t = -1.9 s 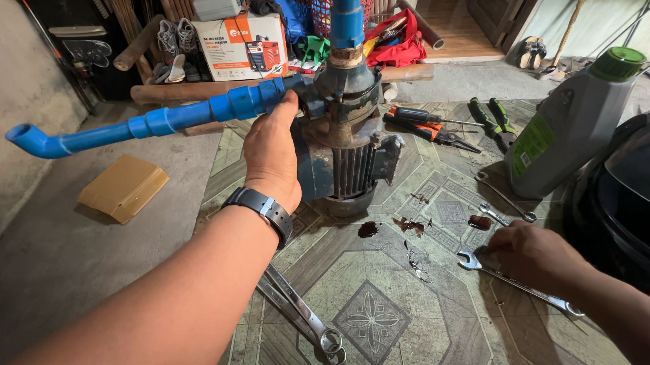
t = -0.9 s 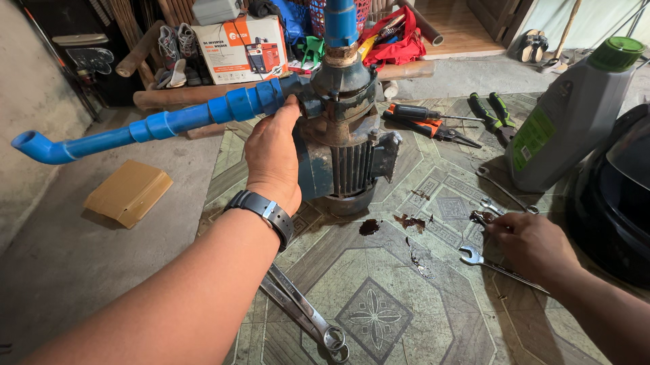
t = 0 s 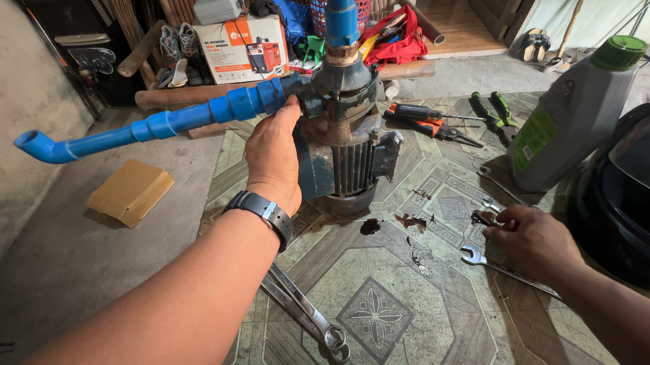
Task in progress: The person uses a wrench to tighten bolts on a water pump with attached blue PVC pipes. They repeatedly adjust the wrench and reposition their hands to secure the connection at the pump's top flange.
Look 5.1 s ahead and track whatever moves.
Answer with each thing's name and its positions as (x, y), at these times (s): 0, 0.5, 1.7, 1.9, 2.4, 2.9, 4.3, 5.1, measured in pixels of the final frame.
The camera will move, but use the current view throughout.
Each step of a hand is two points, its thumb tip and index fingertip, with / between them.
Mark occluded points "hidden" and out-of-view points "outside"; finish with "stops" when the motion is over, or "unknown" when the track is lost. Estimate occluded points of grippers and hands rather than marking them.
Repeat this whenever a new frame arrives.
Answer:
small metal bolt: (483, 220) (481, 220) (483, 222) (483, 225) (398, 235) (371, 231) hidden hidden
left hand: (290, 100)/(300, 102) (289, 101)/(300, 104) (290, 104)/(301, 109) (289, 103)/(300, 107) (290, 107)/(302, 110) (289, 108)/(301, 111) (312, 105)/(295, 107) (310, 106)/(297, 107)
right hand: (485, 231)/(499, 227) (484, 234)/(496, 227) (485, 232)/(496, 233) (485, 234)/(497, 235) (425, 234)/(427, 235) (380, 237)/(386, 235) (335, 33)/(331, 40) (324, 51)/(322, 52)

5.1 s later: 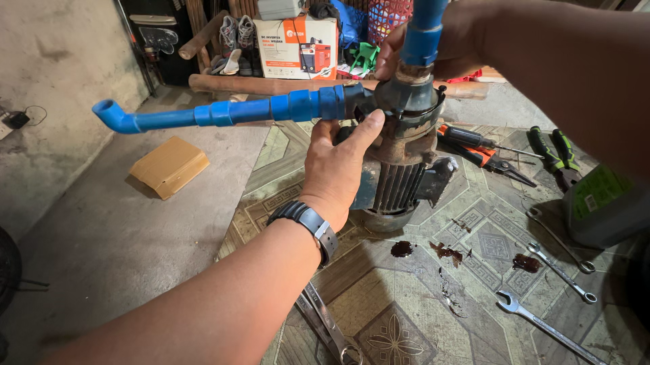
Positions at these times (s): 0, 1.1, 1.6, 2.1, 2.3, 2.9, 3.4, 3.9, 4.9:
left hand: (379, 117)/(361, 113) (366, 75)/(350, 79) (385, 61)/(379, 64) (392, 71)/(390, 72) (391, 75)/(391, 71) (390, 74)/(393, 70) (386, 74)/(397, 68) (384, 69)/(398, 56) (392, 69)/(395, 56)
right hand: (394, 59)/(391, 60) (439, 46)/(430, 49) (449, 153)/(444, 144) (435, 69)/(445, 32) (408, 70)/(423, 47) (411, 68)/(418, 48) stops

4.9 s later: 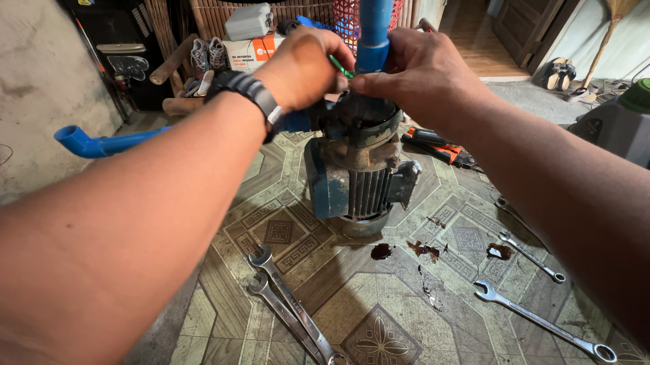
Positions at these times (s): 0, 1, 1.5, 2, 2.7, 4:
left hand: (345, 83)/(347, 71) (346, 86)/(350, 81) (344, 88)/(346, 84) (336, 78)/(344, 81) (368, 119)/(350, 119) (368, 119)/(356, 115)

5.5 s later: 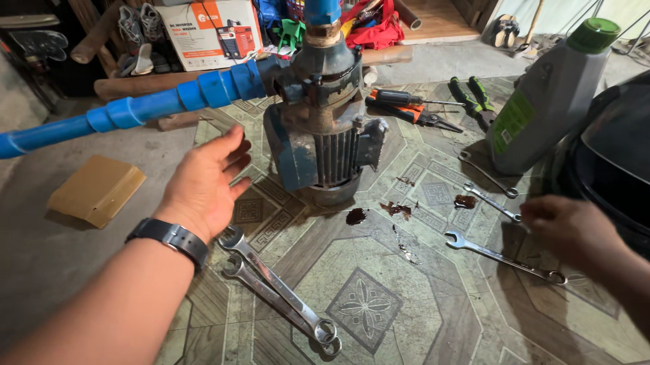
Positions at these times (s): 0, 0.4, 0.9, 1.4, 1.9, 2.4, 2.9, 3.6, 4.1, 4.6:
water pump with blue PVC pipes: (325, 116) (325, 116) (325, 116) (325, 116) (332, 129) (334, 125) (327, 126) (320, 126) (326, 135) (321, 134)
small silver combination wrench: (492, 203) (492, 203) (510, 208) (472, 128) (396, 119) (411, 149) (412, 105) (426, 109) (405, 119) (392, 122)
left hand: (236, 130)/(244, 132) (244, 139)/(255, 143) (270, 133)/(274, 143) (260, 97)/(265, 106) (317, 99)/(301, 108) (275, 51)/(281, 61) (267, 40)/(306, 55) outside/(282, 5) outside/(348, 12) outside/(346, 17)
right hand: (530, 223)/(525, 214) (530, 222)/(526, 215) (518, 227)/(533, 222) (486, 139)/(480, 143) (406, 127)/(395, 132) (410, 169)/(398, 176) (408, 121)/(398, 127) (425, 128)/(418, 136) (415, 133)/(413, 144) (400, 140)/(394, 145)

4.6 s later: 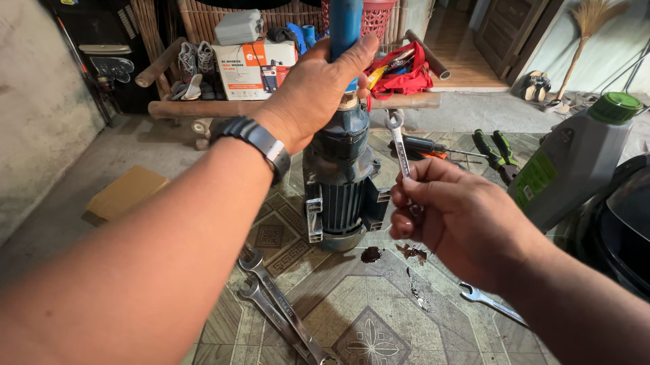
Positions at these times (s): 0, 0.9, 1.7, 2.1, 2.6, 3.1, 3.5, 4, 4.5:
small silver combination wrench: (403, 160) (426, 133) hidden hidden (474, 165) (437, 145) (419, 146) (398, 138) (394, 139)
left hand: (373, 39)/(371, 63) (355, 74)/(323, 78) (360, 129)/(346, 131) (343, 89)/(334, 78) (353, 92)/(342, 85) (354, 93)/(345, 87) stops
right hand: (410, 177)/(405, 180) (417, 146)/(421, 147) unknown

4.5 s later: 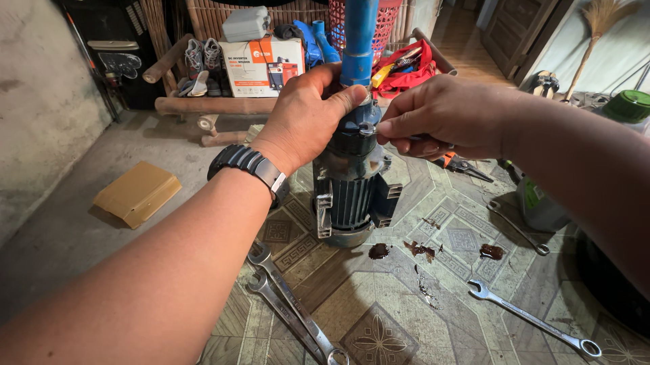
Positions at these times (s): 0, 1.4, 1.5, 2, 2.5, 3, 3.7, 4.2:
water pump with blue PVC pipes: (351, 159) (340, 143) (344, 157) (352, 158) (354, 159) (353, 137) (351, 158) (352, 160)
small silver combination wrench: (404, 135) (352, 174) (375, 172) (416, 137) (408, 125) (343, 167) (408, 138) (407, 121)
right hand: (384, 131)/(386, 143) (360, 138)/(345, 158) (378, 139)/(359, 161) (392, 122)/(391, 146) (386, 119)/(385, 141) (358, 143)/(341, 156) (387, 125)/(394, 150) (383, 117)/(392, 135)

